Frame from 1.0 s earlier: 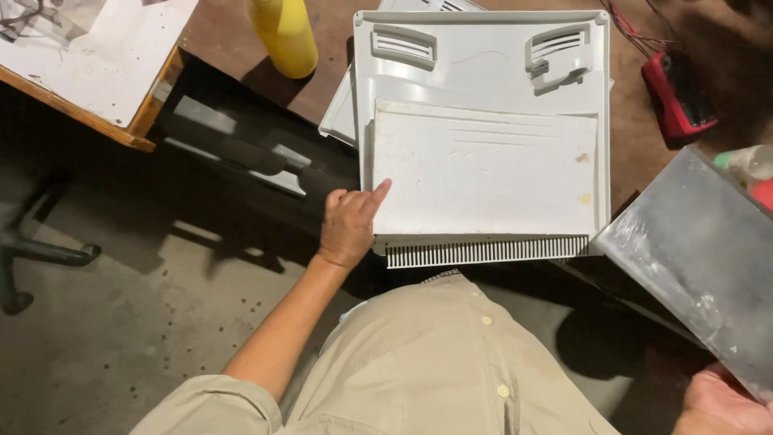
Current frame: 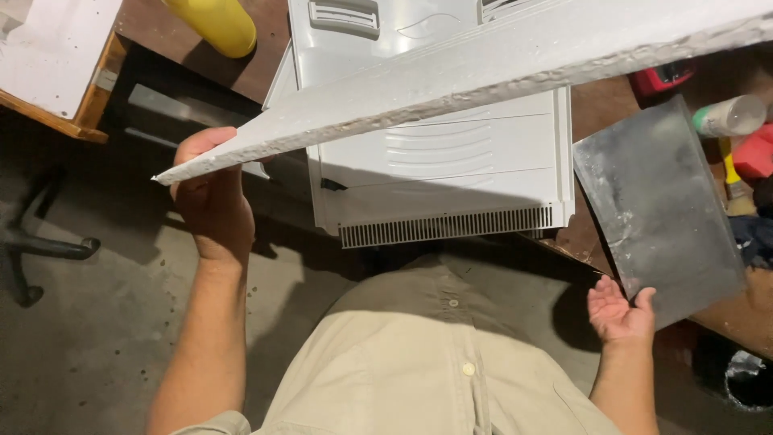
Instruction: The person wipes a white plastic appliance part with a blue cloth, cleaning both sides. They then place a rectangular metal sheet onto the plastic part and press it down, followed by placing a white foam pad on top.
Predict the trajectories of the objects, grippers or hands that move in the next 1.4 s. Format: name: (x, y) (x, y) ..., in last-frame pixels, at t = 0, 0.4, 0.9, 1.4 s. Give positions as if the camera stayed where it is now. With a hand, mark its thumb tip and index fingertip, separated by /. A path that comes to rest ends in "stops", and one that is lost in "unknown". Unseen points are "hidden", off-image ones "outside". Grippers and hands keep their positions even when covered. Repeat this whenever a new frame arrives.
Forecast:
white foam pad: (483, 70) (474, 148) (463, 151) (642, 107)
rectangular gray metal sheet: (658, 211) (618, 228) stops
left hand: (239, 144)/(234, 139) (323, 195)/(324, 178) (343, 211)/(354, 188) (337, 189)/(339, 180)
right hand: (654, 285)/(611, 278) (597, 259)/(571, 259) (540, 196)/(504, 185) (625, 218)/(617, 235)

